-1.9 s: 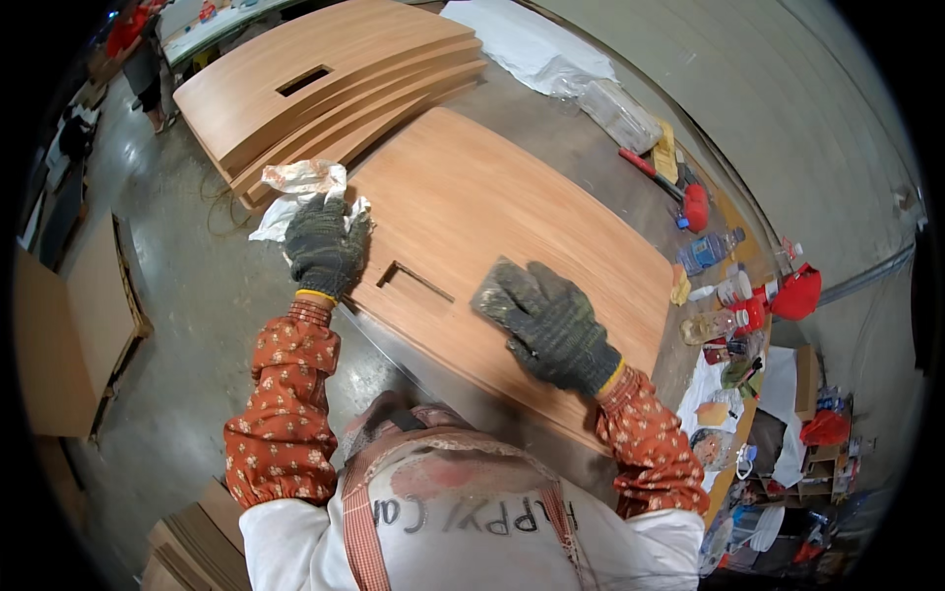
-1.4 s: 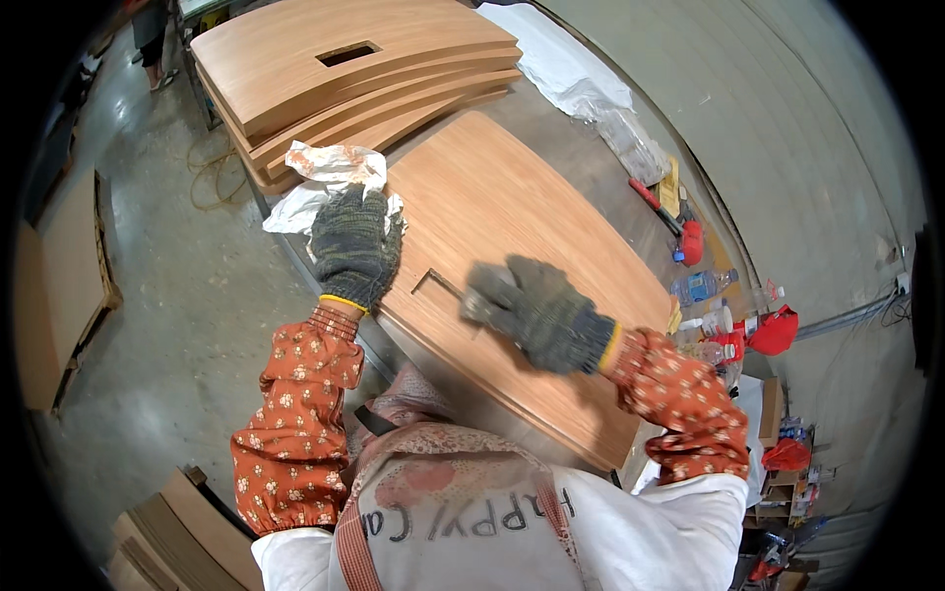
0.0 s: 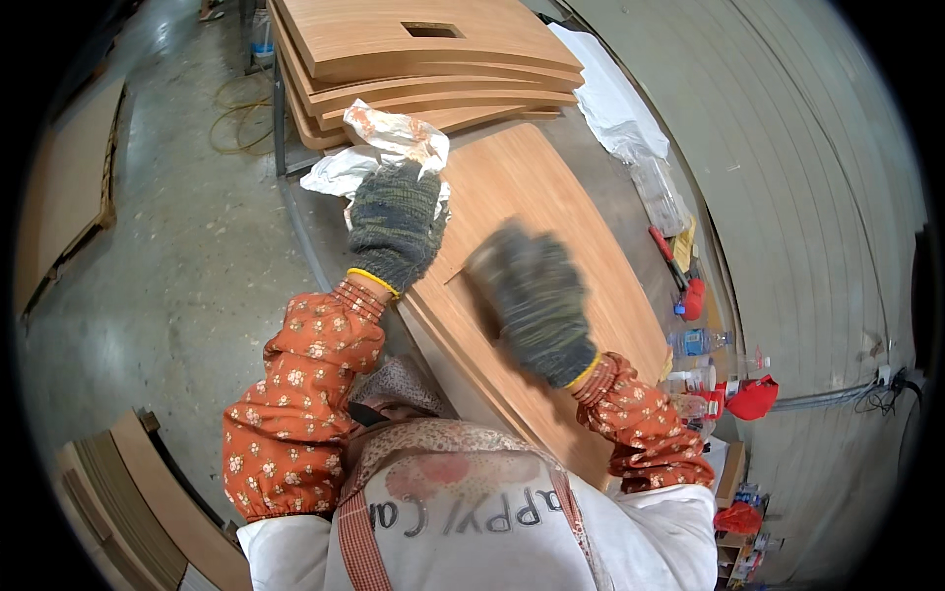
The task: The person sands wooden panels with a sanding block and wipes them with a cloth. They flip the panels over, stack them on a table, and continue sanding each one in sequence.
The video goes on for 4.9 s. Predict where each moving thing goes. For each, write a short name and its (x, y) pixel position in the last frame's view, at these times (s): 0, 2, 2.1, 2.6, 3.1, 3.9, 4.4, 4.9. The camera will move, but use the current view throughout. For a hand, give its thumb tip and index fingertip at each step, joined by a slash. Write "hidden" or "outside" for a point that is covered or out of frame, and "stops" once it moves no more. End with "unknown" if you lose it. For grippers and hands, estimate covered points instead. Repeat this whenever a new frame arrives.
gray sanding block: (495, 254) (514, 326) (518, 329) (524, 316) (467, 311) (501, 312) (527, 294) (493, 306)
right hand: (511, 286)/(523, 235) (535, 369)/(511, 333) (540, 368)/(516, 332) (548, 312)/(509, 293) (487, 337)/(469, 284) (520, 343)/(495, 300) (546, 336)/(519, 285) (510, 331)/(490, 303)

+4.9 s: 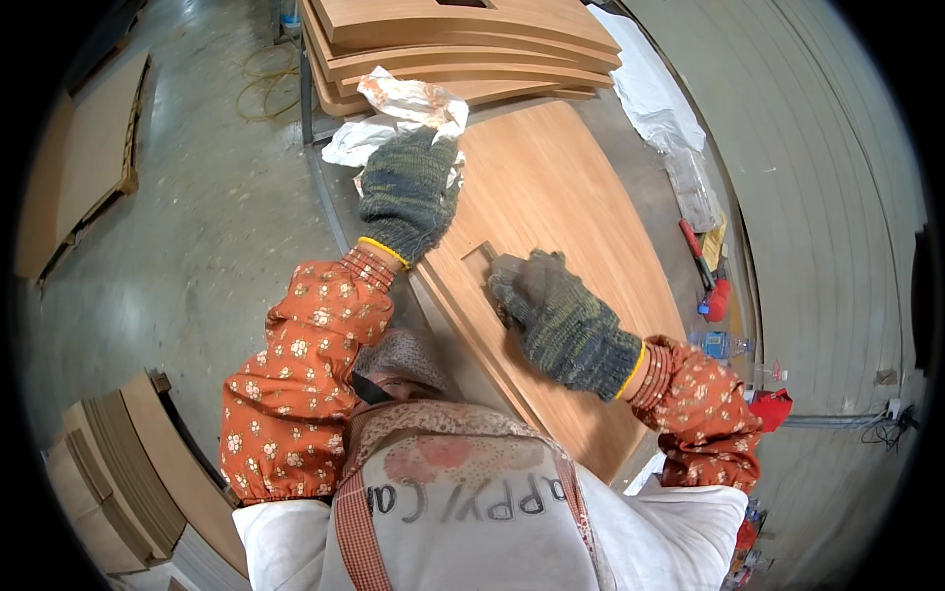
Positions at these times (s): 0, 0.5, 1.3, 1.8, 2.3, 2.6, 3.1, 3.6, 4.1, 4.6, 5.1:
gray sanding block: (505, 284) (510, 260) (501, 388) (604, 434) (649, 460) (654, 446) stops
stained white cloth: (399, 115) (386, 113) (380, 114) (405, 99) (453, 127) (487, 140) (526, 201) (592, 152) (590, 144) (620, 186) (544, 139)
wooden panel with rectangular slot: (546, 254) (546, 254) (546, 254) (546, 254) (546, 254) (546, 254) (546, 254) (546, 254) (529, 302) (539, 306) (546, 308)
black utility knife: hidden hidden hidden (621, 514) (621, 514) (605, 520) (578, 531) (623, 513) (560, 476) (543, 428) (535, 444)
left hand: (445, 173)/(439, 133) (444, 168)/(438, 134) (433, 160)/(429, 143) (433, 157)/(436, 126) (451, 180)/(464, 158) (463, 197)/(489, 184) (500, 253)/(519, 241) (565, 206)/(574, 195) (598, 194)/(608, 186) (600, 228)/(610, 222) (482, 186)/(514, 184)
right hand: (520, 312)/(501, 280) (510, 307)/(490, 283) (509, 419)/(513, 387) (600, 465)/(638, 443) (633, 476)/(658, 468) (551, 517)/(573, 504) (528, 536)/(539, 520) (564, 508)/(583, 505) (506, 439)/(539, 441) (482, 406)/(511, 394) (477, 401)/(513, 398)

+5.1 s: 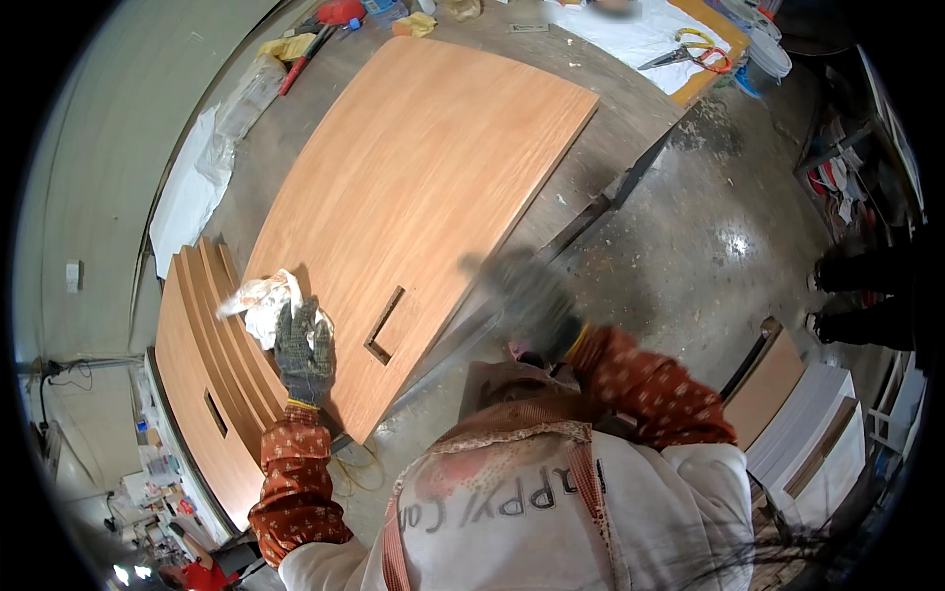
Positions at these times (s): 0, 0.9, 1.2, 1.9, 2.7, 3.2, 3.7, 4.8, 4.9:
black utility knife: (477, 267) (427, 325) (482, 252) (442, 312) (414, 359) (403, 354) (386, 374) (484, 224) (560, 140)
right hand: (487, 287)/(470, 258) (447, 335)/(428, 307) (478, 275)/(471, 242) (444, 335)/(437, 300) (432, 389)/(428, 373) (426, 388)/(400, 351) (412, 384)/(376, 366) (504, 248)/(475, 215) (540, 186)/(523, 145)

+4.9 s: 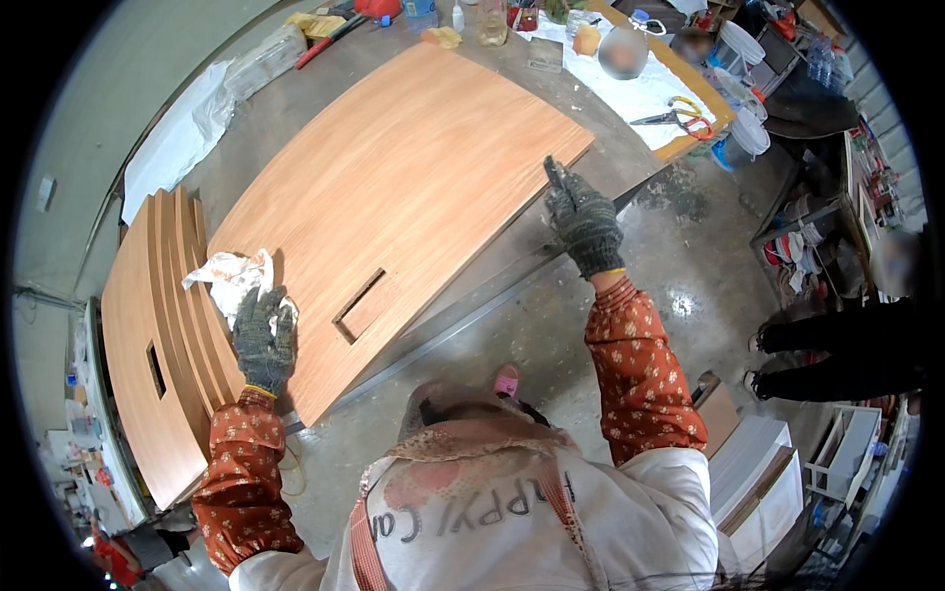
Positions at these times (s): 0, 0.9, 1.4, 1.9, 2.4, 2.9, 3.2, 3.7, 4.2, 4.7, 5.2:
gray sanding block: (545, 55) (545, 55) (545, 55) (538, 67) (413, 213) (336, 363) (395, 301) (396, 300) (493, 210) (465, 242) (440, 267)
stained white cloth: (236, 281) (215, 294) (215, 287) (296, 462) (472, 340) (475, 318) (477, 308) (480, 309) (491, 309) (441, 353) (470, 331)
black utility knife: (554, 173) (594, 148) (593, 134) (593, 134) (593, 134) hidden hidden hidden hidden hidden hidden
left hand: (282, 315)/(275, 294) (259, 315)/(251, 301) (252, 287)/(243, 277) (339, 445)/(318, 436) (539, 278)/(519, 234) (531, 236)/(496, 210) (517, 226)/(498, 201) (516, 217)/(496, 191) (543, 250)/(527, 240) (430, 349)/(416, 343) (458, 327)/(419, 319)
right hand: (527, 210)/(524, 170) (596, 170)/(588, 136) (599, 89)/(600, 85) (558, 68)/(522, 53) (461, 207)/(395, 204) (376, 342)/(336, 356) (425, 296)/(381, 312) (434, 291)/(383, 311) (522, 211)/(476, 221) (511, 244)/(463, 247) (487, 259)/(434, 274)

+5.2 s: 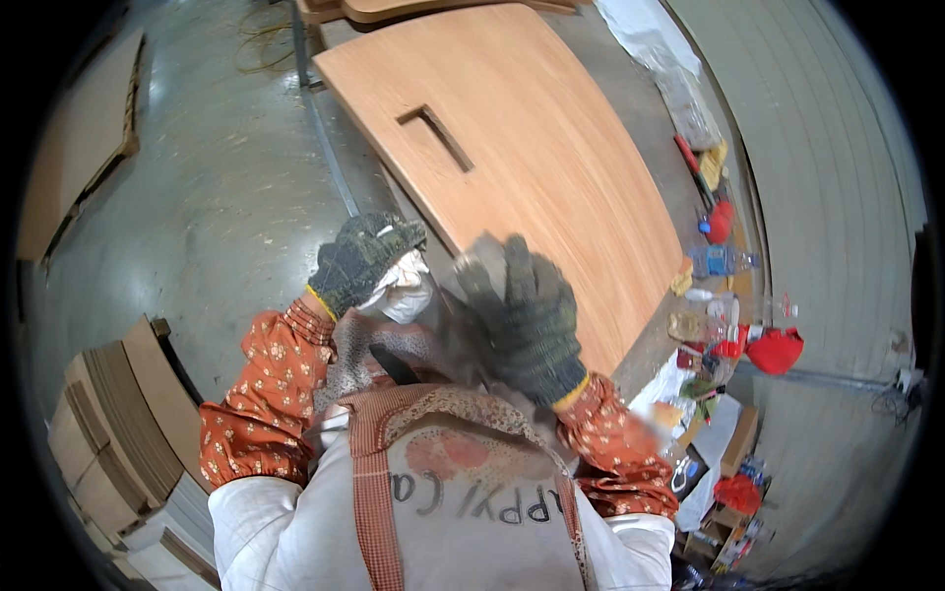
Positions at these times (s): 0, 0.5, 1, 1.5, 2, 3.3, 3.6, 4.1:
gray sanding block: (484, 269) (328, 62) (320, 64) (334, 43) (461, 15) (521, 11) (477, 23) (536, 11)
stained white cloth: (402, 287) (309, 335) (380, 240) (389, 267) (372, 265) (286, 135) (315, 120) (308, 112)
left hand: (407, 274)/(419, 231) (398, 330)/(398, 313) (465, 292)/(495, 258) (450, 309)/(463, 295) (453, 316)/(474, 290) (347, 140)/(354, 147) (340, 146)/(357, 137) (345, 140)/(360, 126)
right hand: (485, 317)/(479, 262) (353, 93)/(344, 52) (358, 96)/(345, 59) (333, 77)/(339, 45) (448, 29)/(447, 17) (522, 39)/(522, 22) (485, 52)/(487, 32) (537, 21)/(545, 27)

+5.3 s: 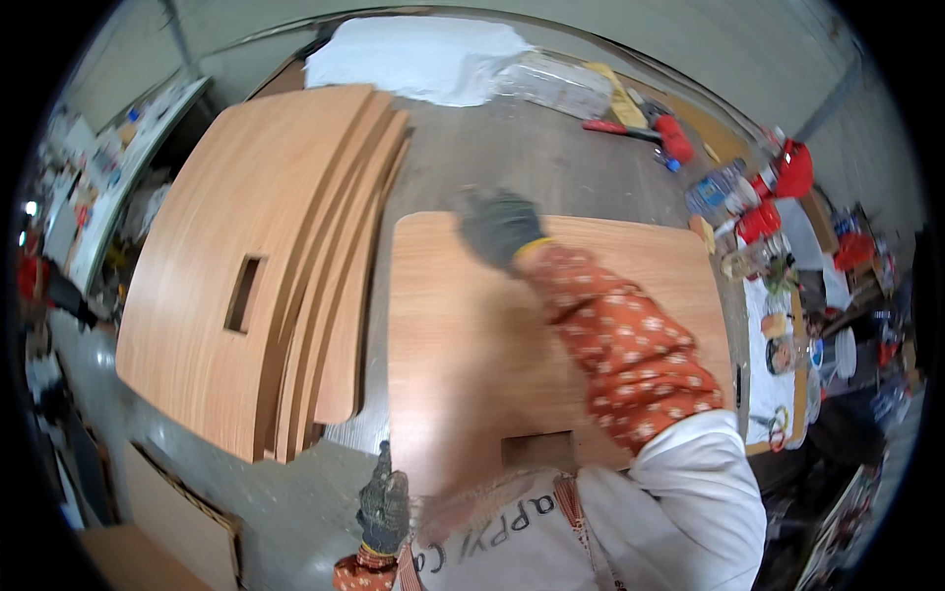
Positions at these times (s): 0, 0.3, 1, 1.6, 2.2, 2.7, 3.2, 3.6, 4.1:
gray sanding block: (472, 208) (636, 217) (690, 235) (686, 237) (725, 372) (734, 383) (743, 323) (759, 350) (759, 350)
stained white cloth: hidden hidden (412, 343) (390, 340) (346, 283) (587, 268) (501, 446) (473, 440) (407, 460)
wooden panel with rectangular slot: (546, 340) (546, 340) (546, 340) (546, 340) (612, 346) (641, 366) (595, 357) (616, 386) (604, 385)
left hand: (405, 483)/(387, 453) (377, 481)/(370, 462) (522, 333)/(521, 305) (485, 294)/(471, 276) (429, 220)/(409, 218) (651, 315)/(652, 291) (560, 442)/(560, 412) (537, 429)/(536, 398) (472, 436)/(466, 411)
right hand: (466, 224)/(467, 205) (628, 226)/(626, 207) (678, 242)/(679, 216) (676, 242)/(676, 227) (727, 382)/(734, 370) (727, 401)/(748, 378) (728, 327)/(742, 306) (710, 356)/(719, 343) (703, 413)/(710, 392)

